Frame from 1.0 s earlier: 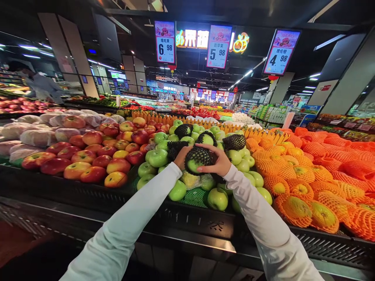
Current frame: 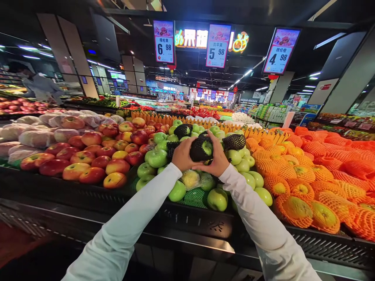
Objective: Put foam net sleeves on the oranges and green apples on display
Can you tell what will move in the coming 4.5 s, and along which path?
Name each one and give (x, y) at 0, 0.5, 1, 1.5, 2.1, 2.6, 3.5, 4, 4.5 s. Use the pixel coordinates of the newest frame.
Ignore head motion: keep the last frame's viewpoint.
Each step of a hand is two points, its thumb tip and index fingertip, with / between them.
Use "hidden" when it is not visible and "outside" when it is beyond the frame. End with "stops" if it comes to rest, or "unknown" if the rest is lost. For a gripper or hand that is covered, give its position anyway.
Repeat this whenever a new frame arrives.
green apple in black foam net: (202, 149) (212, 144) (206, 146) (200, 157) (190, 190) (195, 192) stops
yellowish apple in clear plastic wrap: (190, 179) (190, 179) (188, 184) (162, 173) (160, 176) (161, 176) (194, 167) (190, 169) (188, 169)
black foam net sleeve: (172, 150) (172, 150) (172, 150) (172, 150) (172, 150) (172, 150) (215, 148) (206, 143) (197, 145)
left hand: (202, 161)/(197, 138) (202, 179)/(203, 163) (191, 188)/(196, 171) (177, 173)/(161, 162) (177, 172)/(159, 165) (177, 173)/(159, 165) (199, 177)/(197, 163) (199, 159)/(195, 161) (188, 147)/(189, 144)
right hand: (193, 167)/(207, 130) (205, 148)/(219, 133) (200, 153)/(213, 135) (194, 167)/(199, 144) (197, 204)/(185, 183) (186, 186)/(187, 174) (213, 145)/(217, 137) (215, 143)/(215, 138) (208, 153)/(208, 139)

